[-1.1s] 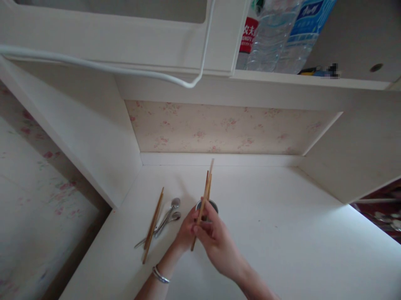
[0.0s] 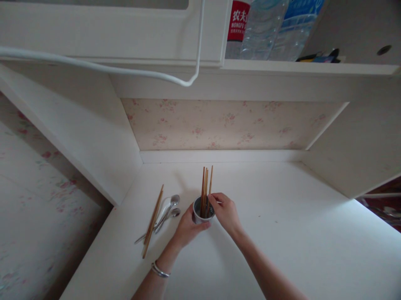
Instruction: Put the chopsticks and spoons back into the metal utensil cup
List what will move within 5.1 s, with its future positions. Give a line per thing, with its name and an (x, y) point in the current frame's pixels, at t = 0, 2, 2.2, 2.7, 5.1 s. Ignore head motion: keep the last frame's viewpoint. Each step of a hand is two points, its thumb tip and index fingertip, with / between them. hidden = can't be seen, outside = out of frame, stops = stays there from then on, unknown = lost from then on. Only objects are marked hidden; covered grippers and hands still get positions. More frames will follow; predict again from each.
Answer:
wooden chopstick: hidden (155, 204) (163, 187) (202, 180) hidden
wooden chopstick: hidden (168, 216) (168, 216) (168, 216) (149, 222)
left hand: (211, 224)/(205, 201) (160, 202)/(157, 211) (165, 191)/(164, 195) (203, 183)/(203, 184) unknown
right hand: (211, 195)/(207, 198) (204, 224)/(209, 202) (204, 224)/(210, 202) (204, 225)/(209, 203) (150, 224)/(151, 217)

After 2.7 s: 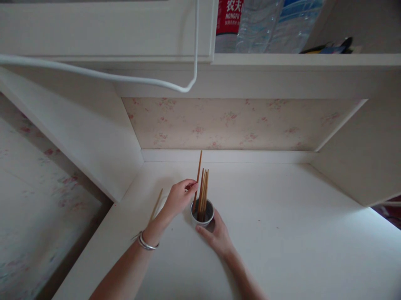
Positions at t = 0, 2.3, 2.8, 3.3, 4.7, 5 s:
wooden chopstick: (154, 212) (141, 222) (140, 220) (184, 182) (195, 194) hidden
right hand: (199, 227)/(205, 205) (146, 223)/(148, 215) (142, 223)/(145, 217) (193, 190)/(196, 180) (203, 197)/(200, 200) (204, 210)/(206, 195)

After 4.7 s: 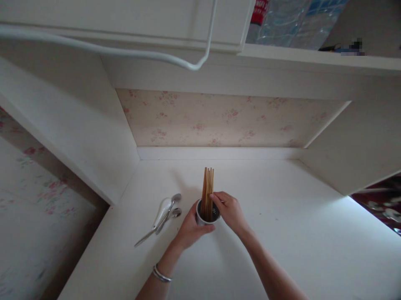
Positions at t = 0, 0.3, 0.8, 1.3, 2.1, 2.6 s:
long metal spoon: (168, 213) (168, 213) (168, 213) (181, 205) (188, 198) (227, 194)
left hand: (216, 228)/(207, 200) (217, 228)/(209, 200) (210, 232)/(205, 207) (173, 210)/(171, 213) (176, 201)/(176, 203) (200, 188)/(195, 183)
right hand: (212, 195)/(207, 198) (213, 208)/(213, 193) (206, 227)/(211, 202) stops

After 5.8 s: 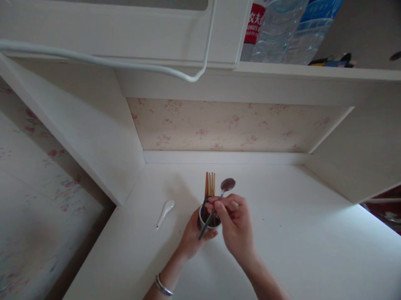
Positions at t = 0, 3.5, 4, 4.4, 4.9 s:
metal utensil cup: (208, 218) (216, 220) (261, 197) (276, 197) (277, 198)
long metal spoon: hidden (213, 205) (264, 182) (282, 183) (283, 183)
long metal spoon: (216, 208) (221, 206) (273, 187) (290, 188) (291, 187)
white ceramic spoon: (165, 212) (210, 216) (258, 190) (275, 189) (276, 188)
bunch of wooden chopsticks: (209, 190) (209, 190) (268, 172) (284, 175) (286, 175)
left hand: (217, 229)/(211, 207) (207, 215)/(200, 207) (202, 218)/(201, 224) stops
right hand: (219, 203)/(222, 200) (210, 231)/(218, 209) (255, 200)/(265, 190) (271, 197)/(283, 191) (271, 199)/(283, 191)

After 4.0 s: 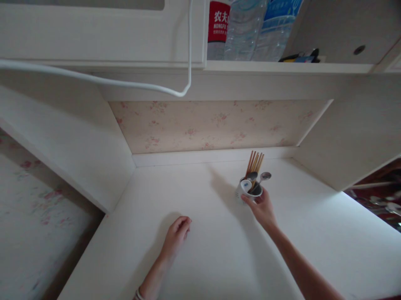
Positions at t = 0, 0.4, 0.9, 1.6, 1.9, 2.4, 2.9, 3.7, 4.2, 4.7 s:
metal utensil cup: (248, 193) (264, 192) (264, 192) (263, 192) (263, 192) (263, 192) (263, 192) (263, 192) (263, 192) (250, 197)
long metal spoon: (251, 178) (269, 178) (270, 177) (269, 177) (269, 177) (269, 177) (269, 177) (269, 177) (269, 177) hidden
long metal spoon: (259, 182) (276, 182) (277, 181) (276, 181) (276, 181) (276, 181) (276, 181) (276, 181) (276, 181) (256, 181)
white ceramic spoon: (246, 186) (262, 184) (263, 183) (262, 183) (262, 183) (262, 183) (262, 183) (262, 183) (262, 183) (248, 184)
bunch of wooden chopsticks: (254, 168) (270, 169) (272, 169) (271, 168) (271, 168) (271, 168) (271, 168) (271, 168) (271, 168) (248, 171)
left hand: (191, 219)/(191, 225) (190, 221)/(191, 226) (191, 221)/(192, 227) (194, 218)/(194, 227) (196, 219)/(191, 234) (195, 220)/(190, 234) (196, 221)/(191, 234) (196, 221)/(191, 235) (196, 221)/(190, 235) (193, 216)/(195, 221)
right hand: (243, 196)/(254, 185) (259, 192)/(270, 185) (259, 194)/(270, 185) (246, 214)/(249, 214) (201, 224)/(204, 238) (198, 227)/(200, 240) (197, 228)/(199, 241) (203, 224)/(204, 234) (259, 199)/(280, 198) (244, 196)/(250, 190)

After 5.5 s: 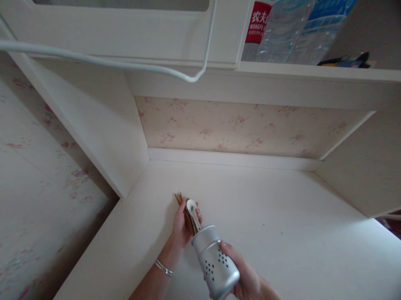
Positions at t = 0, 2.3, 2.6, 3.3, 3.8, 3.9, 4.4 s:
metal utensil cup: (215, 262) (222, 245) (212, 210) (185, 172) stops
white ceramic spoon: (193, 212) (163, 183) stops
bunch of wooden chopsticks: (188, 216) (158, 184) stops
right hand: (220, 240)/(207, 254) (222, 249)/(220, 232) (206, 215)/(214, 204) (181, 180)/(190, 168) (211, 203)/(209, 206) (218, 215)/(218, 227) (218, 228)/(220, 242)

